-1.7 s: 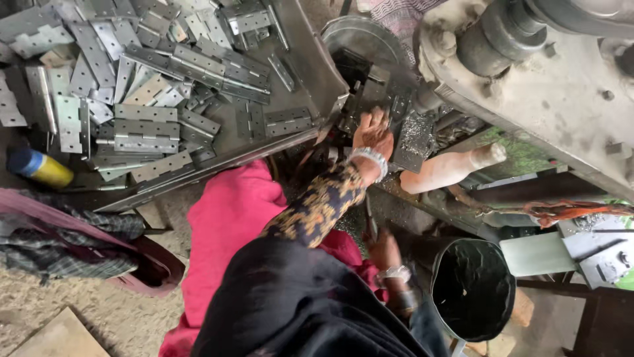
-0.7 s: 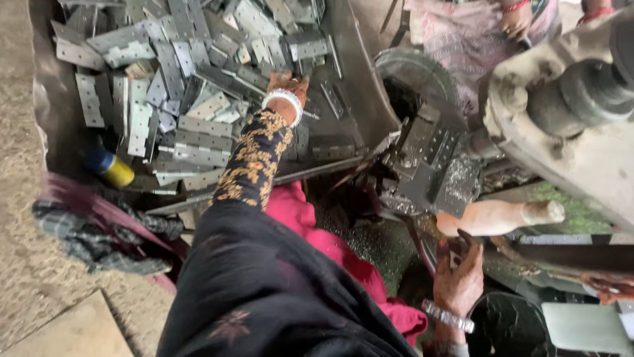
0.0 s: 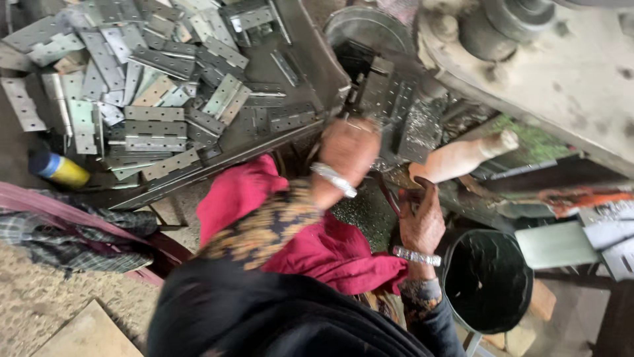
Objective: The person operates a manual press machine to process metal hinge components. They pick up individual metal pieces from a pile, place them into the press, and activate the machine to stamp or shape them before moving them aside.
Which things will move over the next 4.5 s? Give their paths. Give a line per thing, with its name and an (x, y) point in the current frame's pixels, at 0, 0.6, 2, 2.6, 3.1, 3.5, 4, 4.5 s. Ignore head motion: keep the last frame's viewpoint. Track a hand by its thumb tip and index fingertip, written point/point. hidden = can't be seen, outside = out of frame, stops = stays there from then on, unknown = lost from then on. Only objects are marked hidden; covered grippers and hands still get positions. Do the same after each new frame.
press lever handle: (390, 198) (391, 199) (381, 215) (383, 210) (399, 199) (393, 197) (387, 207) (388, 197)
steel hinge: (359, 121) (390, 105) (398, 97) (397, 94) (410, 107) (385, 122) (390, 116) (392, 102)
left hand: (366, 136)/(364, 127) (387, 141)/(382, 132) (386, 130)/(389, 110) (388, 126)/(395, 101) (410, 138)/(409, 132) (385, 158)/(378, 147) (387, 147)/(384, 138) (390, 136)/(386, 132)
right hand: (401, 194)/(420, 181) (390, 200)/(415, 181) (381, 224)/(391, 220) (377, 221)/(393, 211) (406, 186)/(431, 174) (389, 196)/(416, 177) (386, 213)/(400, 212) (392, 215)/(393, 216)

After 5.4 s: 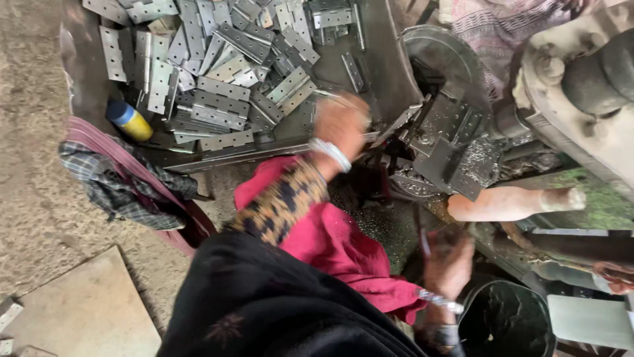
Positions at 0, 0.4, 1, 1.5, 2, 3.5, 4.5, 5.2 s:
press lever handle: (423, 238) (430, 232) (431, 227) (413, 238) (421, 226) (432, 230) (421, 230) (411, 233)
shiny steel hinge: (292, 90) (341, 107) (444, 148) (451, 140) (456, 125) (466, 142) (445, 142) (453, 129)
left hand: (354, 123)/(357, 117) (334, 104)/(336, 101) (430, 193)/(429, 179) (440, 170)/(443, 152) (441, 163)/(439, 152) (458, 168)/(464, 155) (438, 174)/(434, 164) (433, 164)/(428, 164)
right hand: (433, 232)/(457, 226) (443, 225)/(467, 217) (421, 229)/(451, 212) (404, 248)/(416, 249) (416, 241)/(423, 240) (445, 215)/(472, 210) (409, 239)/(420, 242) (408, 245)/(412, 249)

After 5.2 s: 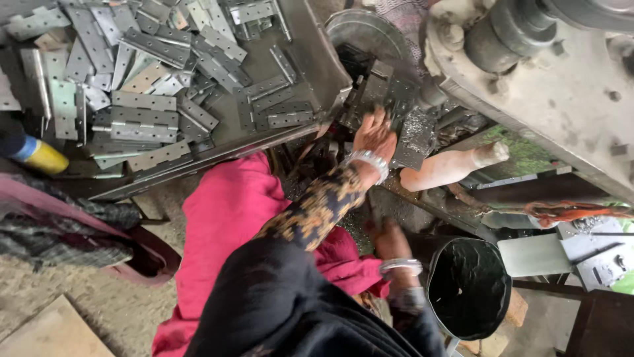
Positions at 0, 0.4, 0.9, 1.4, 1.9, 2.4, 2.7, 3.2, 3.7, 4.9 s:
press lever handle: (371, 212) (370, 212) (369, 210) (386, 204) (383, 204) (380, 209) (383, 207) (379, 206) (369, 224) (365, 224)
shiny steel hinge: (388, 107) (385, 106) (350, 131) hidden hidden hidden hidden hidden hidden hidden
steel hinge: (269, 92) (269, 92) (269, 92) (264, 84) (375, 130) (377, 136) (379, 124) (384, 112) (380, 117) (392, 103)
left hand: (377, 143)/(373, 144) (367, 127)/(371, 106) (357, 143)/(360, 137) (275, 90)/(274, 86) (371, 152)/(378, 124) (378, 163)/(372, 157) (378, 152)/(374, 148) (381, 143)/(376, 138) (379, 150)/(382, 131) (381, 133)/(385, 116)
right hand: (370, 224)/(375, 227) (364, 226)/(373, 229) (371, 223)/(390, 216) (396, 210)/(413, 192) (374, 211)/(398, 193) (370, 213)/(388, 196) (376, 217)/(396, 203) (374, 222)/(380, 221) (369, 224)/(374, 225) (365, 233)/(372, 236)

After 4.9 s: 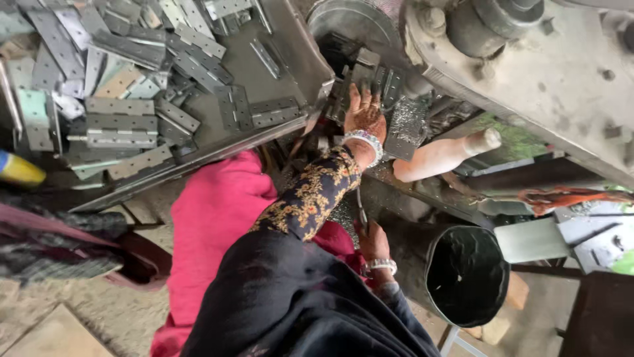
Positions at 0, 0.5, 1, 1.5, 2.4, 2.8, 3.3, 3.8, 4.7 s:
press lever handle: (362, 215) (376, 200) (369, 200) (365, 208) (369, 198) (367, 212) (376, 193) (372, 200) (362, 211)
steel hinge: (381, 91) (360, 133) (361, 123) (367, 111) (373, 89) (363, 93) hidden hidden hidden
steel hinge: (235, 107) (235, 107) (235, 107) (235, 107) (235, 107) (235, 107) (230, 98) (328, 96) (373, 109)
left hand: (371, 123)/(375, 105) (364, 147)/(370, 135) (374, 151)/(361, 141) (371, 140)/(369, 134) (368, 122)/(369, 102) (364, 115)/(363, 101) (252, 105)/(217, 92) (335, 123)/(336, 103) (374, 139)/(366, 132)
right hand: (362, 225)/(369, 228) (385, 184)/(410, 172) (368, 208)/(375, 201) (365, 218)/(370, 220) (370, 225)/(363, 211) (360, 219)/(372, 215) (392, 181)/(403, 174) (372, 199)/(385, 196) (360, 222)/(368, 224)

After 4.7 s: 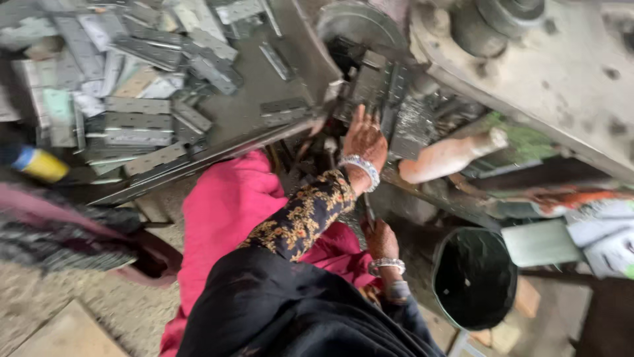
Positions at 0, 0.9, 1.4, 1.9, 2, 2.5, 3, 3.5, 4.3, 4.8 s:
press lever handle: (369, 213) (369, 214) (373, 207) (385, 198) (384, 201) (385, 201) (380, 199) (374, 204) (369, 205) (388, 201)
steel hinge: (379, 111) (380, 100) (383, 92) (400, 107) (391, 114) (380, 113) (376, 108) (381, 98) (345, 122) hidden
left hand: (380, 140)/(372, 134) (381, 123)/(382, 105) (380, 125)/(383, 108) (400, 133)/(398, 129) (397, 138)/(391, 138) (382, 144)/(378, 140) (376, 137)/(371, 133) (372, 134)/(370, 129) (348, 134)/(352, 125) (285, 113)/(270, 90)
right hand: (366, 224)/(374, 226) (364, 218)/(374, 223) (368, 220)/(378, 219) (391, 192)/(406, 179) (386, 200)/(400, 184) (377, 204)/(394, 190) (380, 214)/(386, 213) (372, 213)/(383, 212) (374, 214)/(381, 206) (398, 185)/(413, 176)

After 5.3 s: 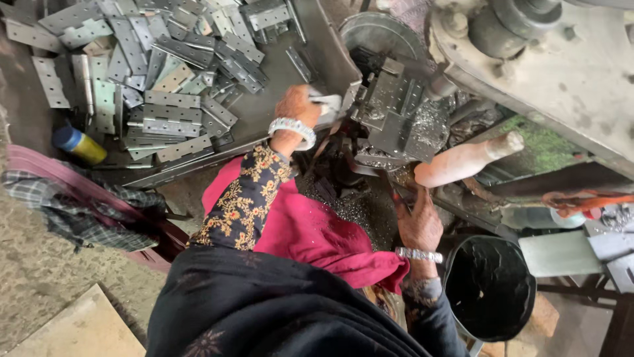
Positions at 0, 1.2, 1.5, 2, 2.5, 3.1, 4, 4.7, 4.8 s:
press lever handle: (398, 198) (392, 205) (389, 209) (385, 217) (386, 220) (388, 212) (396, 205) (383, 221) (382, 222)
steel hinge: (325, 105) (386, 130) (395, 121) (397, 111) (399, 109) (401, 100) (389, 127) (395, 122) (396, 122)
left hand: (327, 104)/(316, 96) (391, 156)/(387, 137) (395, 144)/(391, 132) (395, 133)/(390, 121) (400, 128)/(401, 110) (402, 134)/(402, 115) (386, 159)/(381, 155) (394, 150)/(391, 143) (395, 148)/(392, 145)
right hand: (394, 195)/(416, 180) (383, 210)/(399, 196) (387, 218)/(398, 212) (382, 220)/(392, 225) (384, 227)/(389, 231) (391, 217)/(398, 214) (388, 205)/(404, 193) (384, 225)/(388, 228) (385, 226)/(387, 231)

